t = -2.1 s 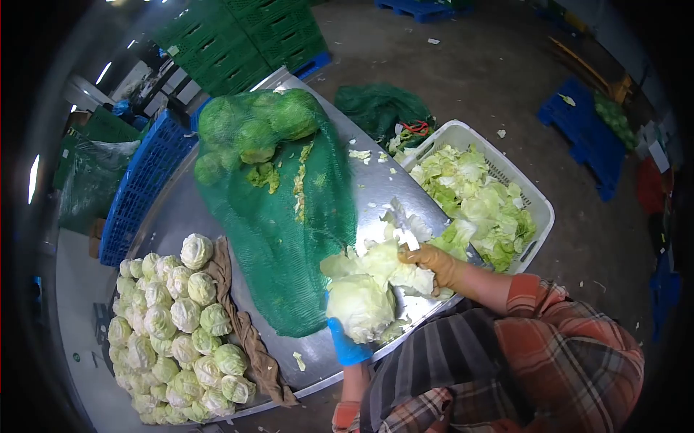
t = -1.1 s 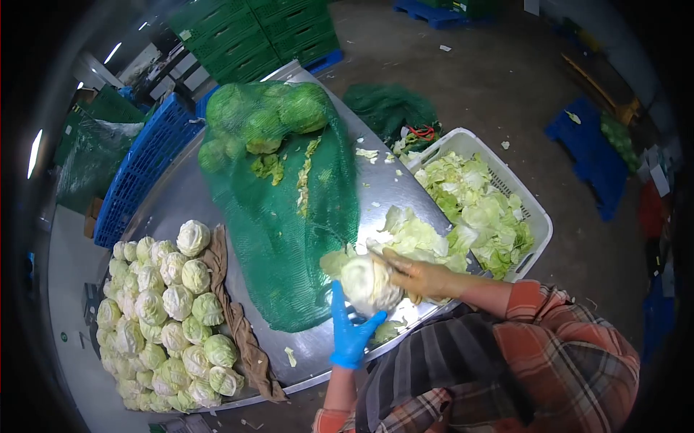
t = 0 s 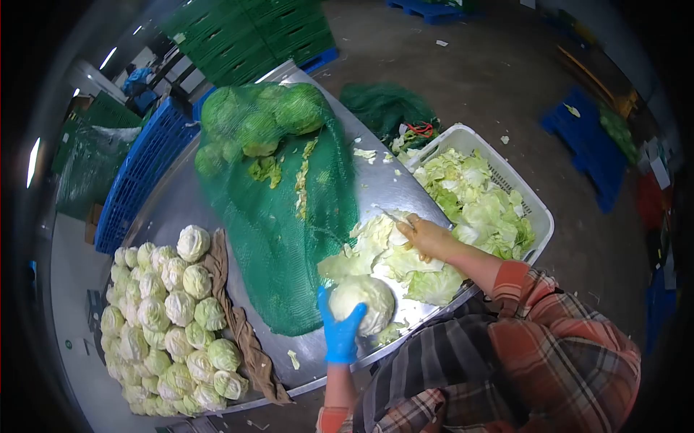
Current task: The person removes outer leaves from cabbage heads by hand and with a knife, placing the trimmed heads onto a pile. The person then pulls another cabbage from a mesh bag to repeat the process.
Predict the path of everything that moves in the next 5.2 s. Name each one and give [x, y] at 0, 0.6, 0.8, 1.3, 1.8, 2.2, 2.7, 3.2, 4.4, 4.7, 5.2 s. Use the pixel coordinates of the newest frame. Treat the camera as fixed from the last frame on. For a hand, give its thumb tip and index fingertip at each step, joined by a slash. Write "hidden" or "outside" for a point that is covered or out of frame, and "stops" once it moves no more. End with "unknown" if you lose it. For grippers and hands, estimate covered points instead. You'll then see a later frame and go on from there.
pale green cabbage head: [362, 304] [365, 306] [357, 310] [366, 308] [369, 309] [364, 307] [344, 333] [338, 322] [360, 289] [369, 286] [358, 306]
small curved knife: [397, 220] [379, 256] [399, 239] [378, 267] [381, 267] [407, 240] [390, 247] [357, 284] [366, 281] [376, 235] [382, 237]
left hand: [364, 311]/[331, 289] [359, 314]/[332, 294] [341, 317]/[327, 295] [360, 320]/[334, 304] [369, 320]/[338, 302] [356, 320]/[334, 301] [344, 318]/[359, 303] [364, 314]/[362, 298] [387, 308]/[329, 284] [396, 302]/[333, 283] [355, 305]/[327, 298]
right hand: [398, 227]/[409, 219] [381, 278]/[387, 274] [395, 260]/[404, 246] [378, 291]/[386, 273] [383, 290]/[391, 280] [400, 265]/[408, 257] [393, 273]/[393, 250] [370, 295]/[369, 286] [376, 288]/[372, 258] [382, 253]/[388, 241] [382, 258]/[390, 263]

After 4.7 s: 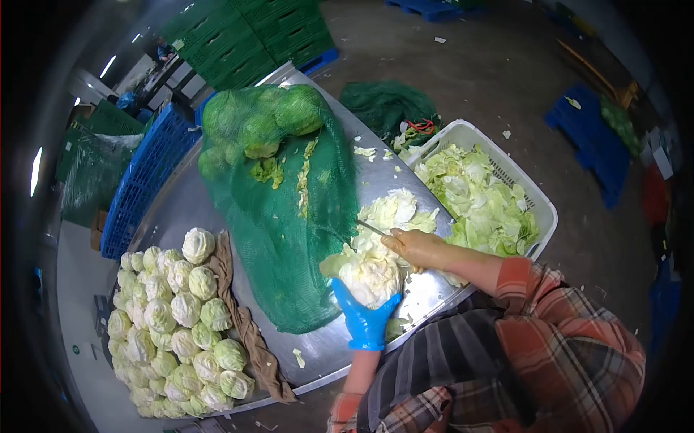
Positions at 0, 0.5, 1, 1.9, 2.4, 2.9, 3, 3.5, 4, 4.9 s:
pale green cabbage head: [371, 283] [361, 302] [344, 328] [139, 350] [102, 316] [115, 298] [115, 298] hidden hidden hidden
small curved knife: [376, 231] [383, 233] [379, 230] [371, 224] [369, 239] [359, 232] [365, 231] [372, 230] [377, 228] [364, 260]
cabbage head with browned outer leaves: [260, 136] [260, 136] [260, 136] [260, 136] [260, 136] [260, 136] [260, 136] [265, 139] [283, 182] [358, 303]
left hand: [398, 298]/[336, 280] [357, 302]/[330, 295] [298, 339]/[322, 310] [136, 359]/[137, 356] [118, 315]/[94, 314] [126, 309]/[123, 312] [131, 283]/[129, 280] [269, 125]/[265, 120] [267, 146]/[261, 147] [354, 317]/[318, 295]
right hand: [382, 249]/[389, 237] [383, 254]/[391, 259] [434, 187]/[439, 190] [377, 244]/[378, 249] [372, 256]/[375, 260] [358, 253]/[362, 262] [361, 251]/[363, 260] [369, 246]/[372, 256] [373, 247]/[373, 255] [366, 281]/[360, 278]

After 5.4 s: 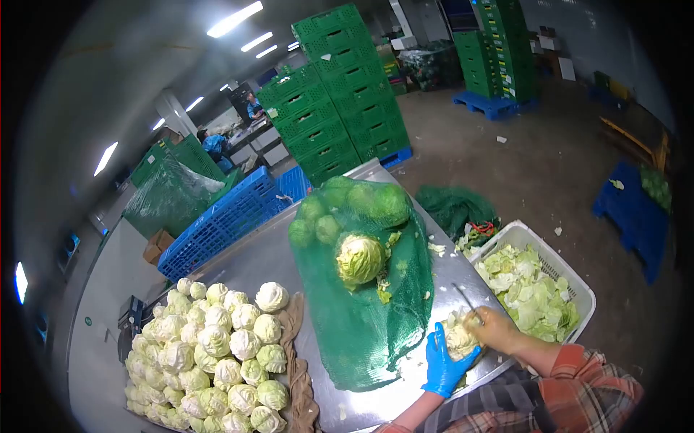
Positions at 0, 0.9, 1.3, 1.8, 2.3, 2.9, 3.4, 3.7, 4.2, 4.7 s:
small curved knife: [467, 303] [464, 329] [481, 335] [469, 328] [472, 323] [477, 319] [477, 300] [468, 316] [472, 311] [455, 320]
cabbage head with browned outer leaves: [457, 340] [438, 347] [452, 335] [453, 331] [454, 325] [454, 342] [445, 355] [445, 347] [458, 343] [448, 355]
left hand: [473, 346]/[437, 326] [447, 359]/[411, 330] [463, 349]/[432, 313] [470, 337]/[432, 311] [477, 329]/[440, 305] [452, 333]/[423, 320] [433, 350]/[420, 339] [439, 352]/[415, 346] [469, 347]/[440, 327] [450, 356]/[423, 335]
right hand: [467, 327]/[470, 315] [470, 340]/[471, 335] [485, 343]/[486, 333] [484, 344]/[485, 338] [488, 338]/[489, 335] [487, 333]/[477, 309] [483, 321]/[483, 314] [477, 330]/[477, 323] [479, 321]/[481, 320] [466, 330]/[462, 331]

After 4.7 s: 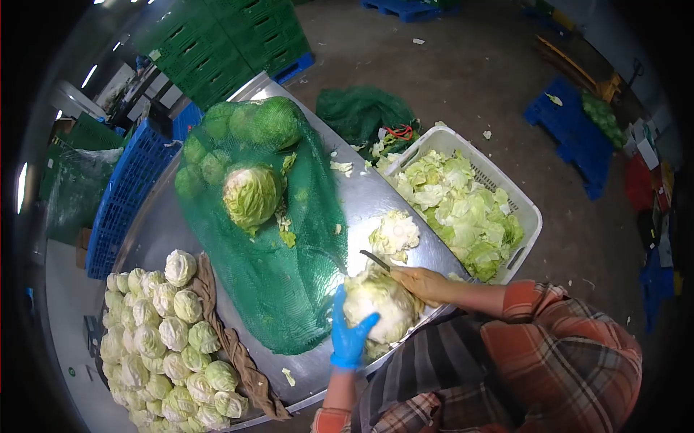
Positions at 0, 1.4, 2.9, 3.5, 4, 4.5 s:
small curved knife: [378, 262] [381, 229] [364, 225] [361, 223] [384, 267] [378, 215]
cabbage head with browned outer leaves: [378, 306] [376, 273] [376, 279] [381, 289] [379, 282] [368, 279]
left hand: [379, 316]/[340, 290] [373, 280]/[343, 277] [377, 290]/[344, 267] [394, 310]/[355, 294] [399, 303]/[348, 265] [376, 289]/[336, 275]
right hand: [394, 277]/[390, 273] [391, 243]/[393, 246] [371, 252]/[374, 239] [372, 249]/[375, 231] [392, 286]/[389, 251] [386, 234]/[388, 229]

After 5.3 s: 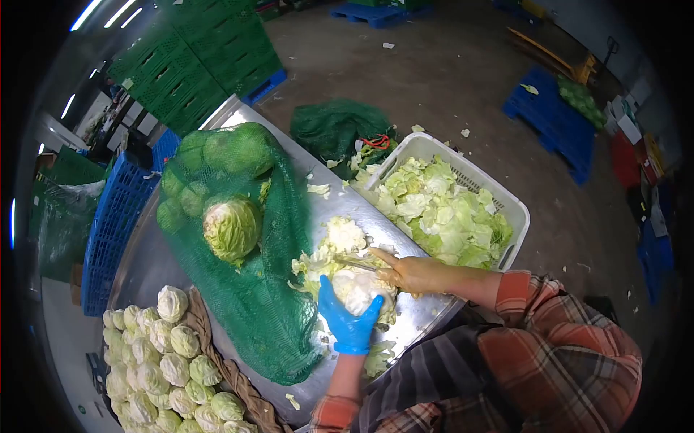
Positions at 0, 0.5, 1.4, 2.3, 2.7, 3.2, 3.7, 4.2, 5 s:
small curved knife: [361, 265] [358, 260] [361, 254] [336, 289] [361, 245] [364, 317] [361, 238] [369, 310] [364, 271]
cabbage head with browned outer leaves: [359, 290] [371, 311] [362, 333] [377, 334] [369, 341] [361, 335] [362, 322] [371, 311] [377, 334]
left hand: [382, 299]/[322, 280] [393, 338]/[334, 320] [347, 340]/[333, 333] [371, 329]/[330, 318] [348, 353]/[340, 337] [371, 345]/[340, 338] [383, 342]/[337, 320] [400, 316]/[342, 308] [400, 349]/[352, 324]
right hand: [380, 275]/[377, 251] [364, 281]/[369, 254] [371, 282]/[373, 243] [359, 311]/[359, 290] [368, 273]/[375, 262] [371, 340]/[353, 313] [363, 258]/[364, 258] [383, 314]/[372, 278] [375, 286]/[376, 259]

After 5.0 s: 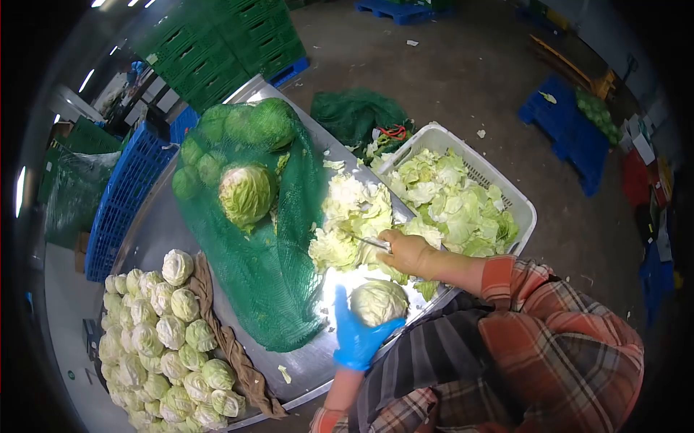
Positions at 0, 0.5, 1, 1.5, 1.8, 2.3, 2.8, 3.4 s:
small curved knife: [371, 242] [410, 192] [375, 251] [373, 210] [379, 225] [357, 269] [371, 260] [354, 235]
cabbage head with browned outer leaves: [377, 303] [356, 297] [364, 275] [377, 270] [359, 296] [361, 308] [362, 325] [359, 337]
left hand: [399, 321]/[353, 291] [316, 300]/[344, 287] [385, 291]/[336, 266] [397, 286]/[347, 264] [370, 306]/[337, 288] [364, 326]/[329, 304] [352, 335]/[333, 314] [351, 346]/[329, 311]
right hand: [380, 258]/[383, 233] [408, 218]/[406, 191] [380, 265]/[372, 238] [385, 233]/[385, 228] [395, 237]/[400, 241] [362, 298]/[365, 283] [368, 276]/[371, 267] [377, 277]/[360, 263]

